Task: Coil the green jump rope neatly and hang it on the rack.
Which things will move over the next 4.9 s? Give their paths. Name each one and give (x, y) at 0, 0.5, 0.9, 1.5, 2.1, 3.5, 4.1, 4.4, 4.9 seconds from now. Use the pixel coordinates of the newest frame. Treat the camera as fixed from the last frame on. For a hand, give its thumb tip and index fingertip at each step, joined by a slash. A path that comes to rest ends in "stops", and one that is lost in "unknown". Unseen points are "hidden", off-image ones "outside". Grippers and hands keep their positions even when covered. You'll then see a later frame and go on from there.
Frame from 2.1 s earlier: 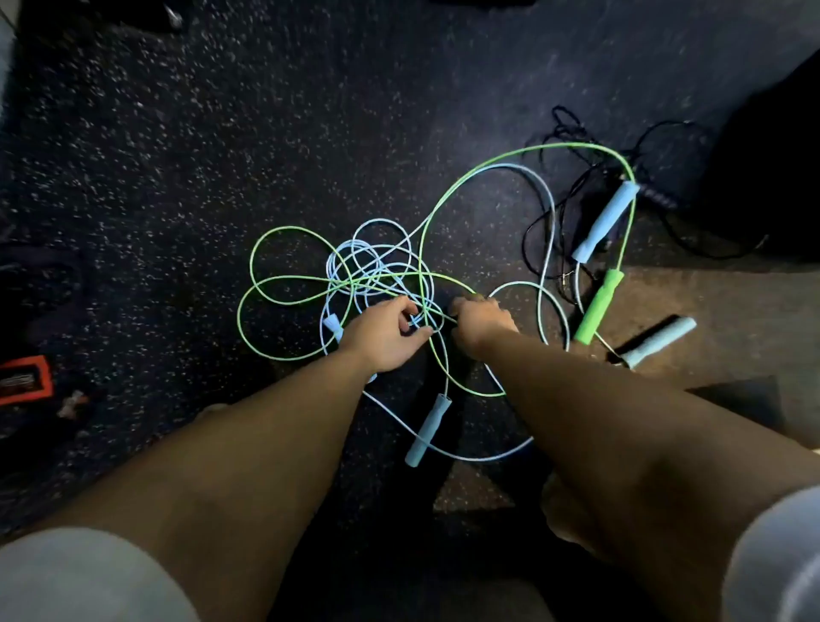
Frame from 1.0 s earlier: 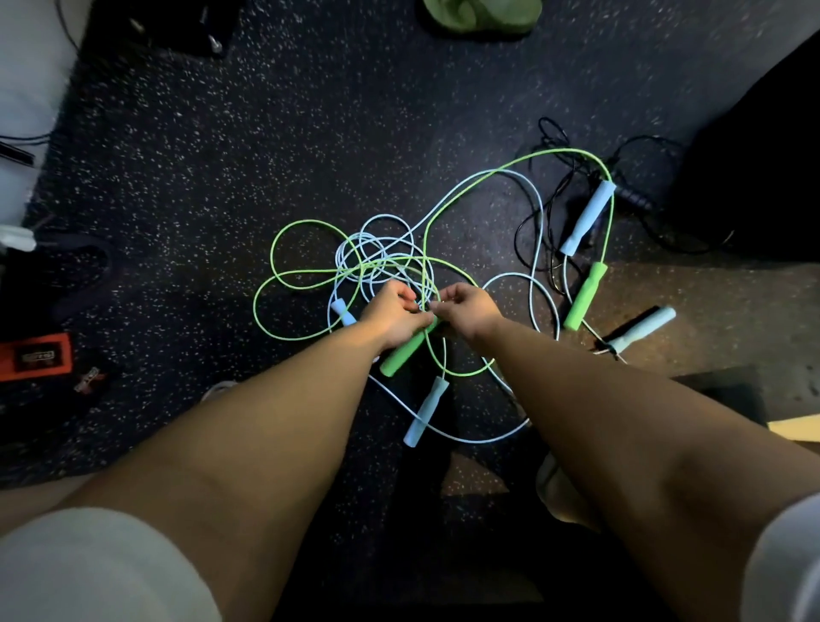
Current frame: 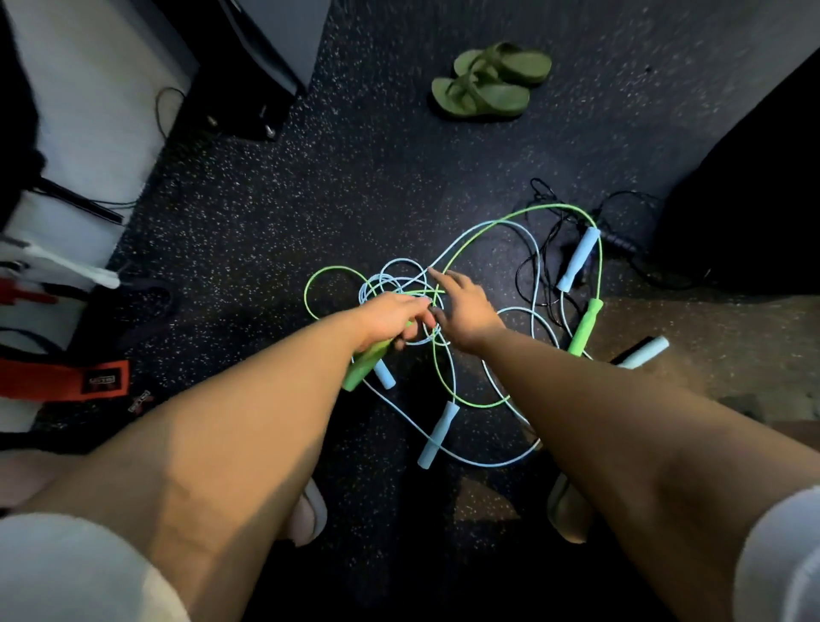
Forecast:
green jump rope: (416, 314) (397, 305) (406, 338) (466, 265) (444, 256) (430, 292) (446, 309) (429, 237) (427, 253)
left hand: (424, 297)/(434, 322) (379, 281)/(417, 277) (388, 197)/(406, 242) (376, 49)/(428, 42) (382, 72)/(434, 84) (394, 93)/(444, 99) (473, 129)/(493, 196) (408, 91)/(456, 83) (401, 71)/(496, 172)
right hand: (432, 309)/(429, 277) (433, 244)/(441, 264) (461, 195)/(471, 207) (432, 158)/(422, 181) (404, 195)/(430, 200) (422, 227)/(443, 238) (499, 144)/(542, 176) (463, 203)/(473, 249) (427, 227)/(461, 233)

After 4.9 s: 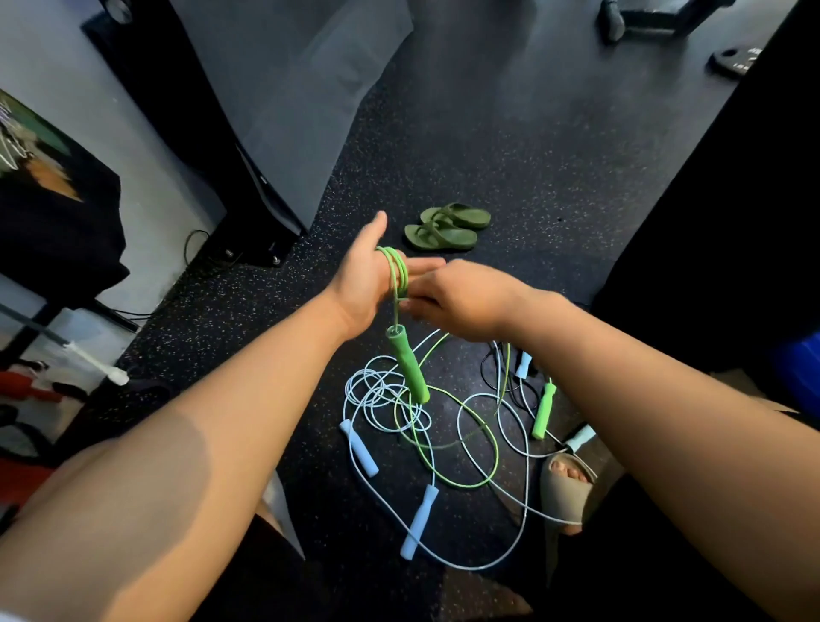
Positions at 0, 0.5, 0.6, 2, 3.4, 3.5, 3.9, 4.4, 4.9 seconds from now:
green jump rope: (404, 321) (425, 322) (423, 314) (422, 308) (410, 278) (408, 278) (392, 279) (425, 308) (404, 267)
left hand: (386, 219)/(444, 271) (412, 221)/(455, 313) (394, 210)/(453, 295) (377, 200)/(446, 297) (328, 175)/(444, 241) (312, 177)/(440, 232) (344, 197)/(440, 265) (370, 201)/(450, 297) (295, 187)/(431, 217)
right hand: (403, 302)/(425, 308) (438, 272)/(466, 280) (441, 262)/(467, 280) (441, 258)/(473, 276) (437, 301)/(434, 317) (433, 307)/(434, 320) (402, 304)/(419, 303) (437, 262)/(447, 270) (421, 293)/(422, 313)

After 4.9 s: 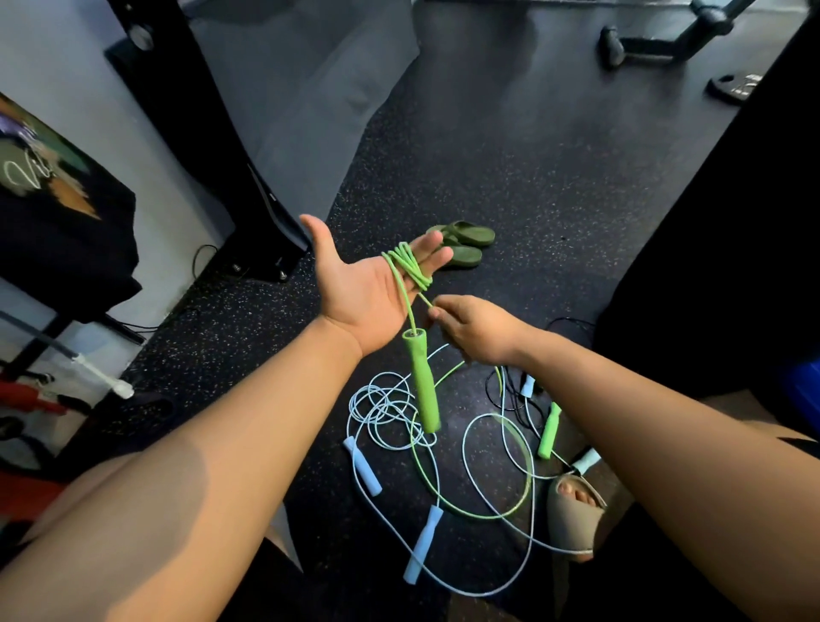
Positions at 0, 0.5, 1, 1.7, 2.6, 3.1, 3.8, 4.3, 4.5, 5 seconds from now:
green jump rope: (414, 287) (405, 305) (418, 322) (393, 296) (405, 293) (389, 292) (430, 321) (387, 277) (395, 296) (429, 355)
left hand: (311, 209)/(442, 239) (368, 228)/(455, 305) (352, 215)/(451, 313) (342, 219)/(436, 286) (302, 208)/(413, 255) (326, 222)/(421, 264) (354, 212)/(452, 306) (297, 213)/(401, 236) (344, 222)/(418, 269) (396, 237)/(457, 361)
right hand: (430, 313)/(430, 332) (418, 313)/(434, 304) (445, 287)/(454, 300) (408, 311)/(428, 314) (436, 308)/(442, 335) (412, 321)/(432, 327) (451, 288)/(472, 306) (431, 331)/(431, 346) (415, 326)/(427, 334) (429, 306)/(459, 312)

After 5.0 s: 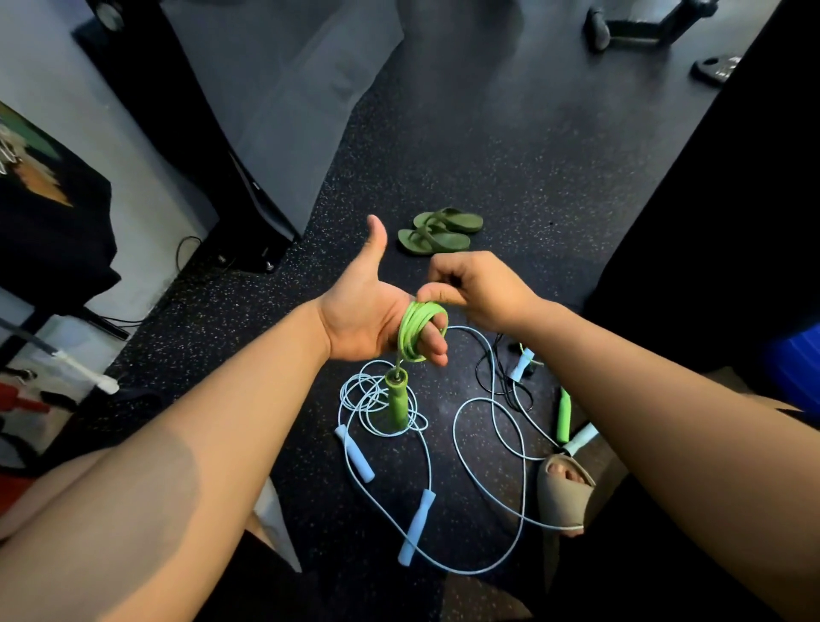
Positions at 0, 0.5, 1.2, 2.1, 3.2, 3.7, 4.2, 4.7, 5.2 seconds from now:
green jump rope: (415, 336) (388, 267) (416, 337) (368, 267) (391, 271) (365, 273) (412, 348) (387, 272) (377, 266)
left hand: (379, 217)/(443, 341) (281, 192)/(399, 227) (393, 227)/(446, 337) (275, 200)/(378, 227) (289, 192)/(402, 235) (298, 203)/(368, 233) (402, 237)/(436, 364) (280, 185)/(395, 236) (305, 190)/(391, 234)
right hand: (415, 287)/(445, 294) (423, 298)/(434, 324) (417, 301)/(429, 291) (428, 327)/(432, 345) (437, 290)/(453, 318) (414, 326)/(424, 347) (429, 297)/(455, 298) (435, 289)/(447, 318) (399, 314)/(420, 323)

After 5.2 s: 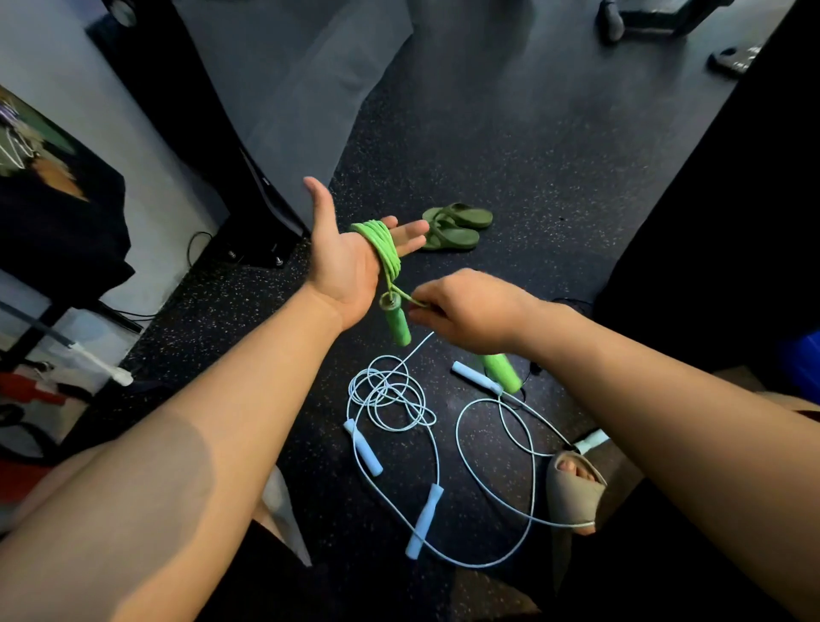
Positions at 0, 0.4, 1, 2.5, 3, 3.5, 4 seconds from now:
green jump rope: (387, 259) (415, 326) (421, 326) (71, 439) (57, 418) (35, 414) (29, 409)
left hand: (317, 183)/(401, 228) (405, 218)/(450, 332) (410, 220)/(427, 325) outside outside outside outside
right hand: (410, 307)/(431, 316) (424, 316)/(431, 281) (429, 312)/(436, 299) (20, 423)/(31, 415) (6, 398)/(9, 397) outside (2, 395)/outside

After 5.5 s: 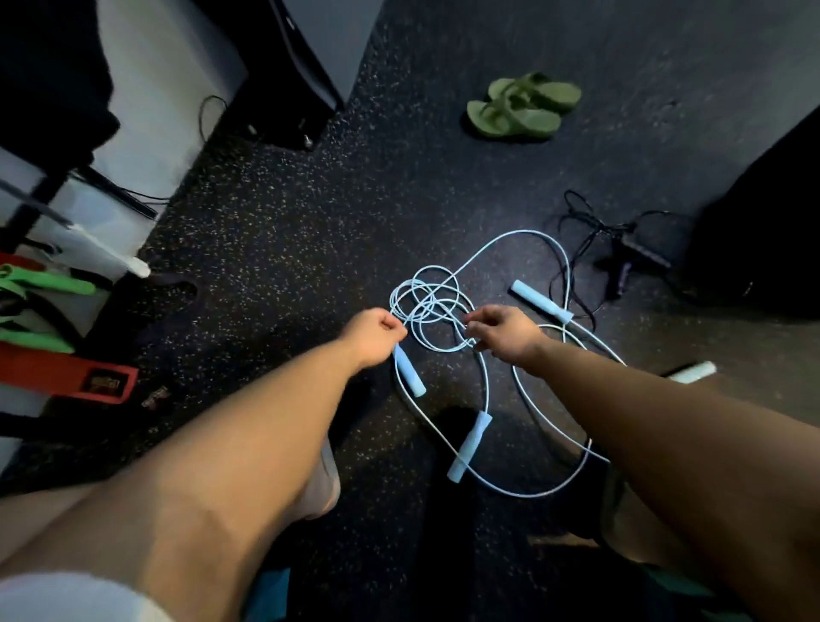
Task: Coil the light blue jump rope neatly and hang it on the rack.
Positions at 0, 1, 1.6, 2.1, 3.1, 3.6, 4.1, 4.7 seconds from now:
light blue jump rope: (433, 314) (427, 309) (455, 317) (531, 370) (489, 313) (503, 327) (495, 277) (491, 231)
left hand: (403, 334)/(399, 337) (413, 308)/(422, 306) (381, 187)/(399, 205) (548, 46)/(585, 141) outside/(541, 8) (467, 40)/(511, 67) (561, 107)/(563, 226) outside
right hand: (470, 328)/(465, 327) (435, 300)/(426, 263) (518, 101)/(534, 145) (580, 96)/(534, 87) (512, 177)/(523, 197) (492, 196)/(532, 218) (545, 176)/(580, 155) (534, 149)/(527, 193)

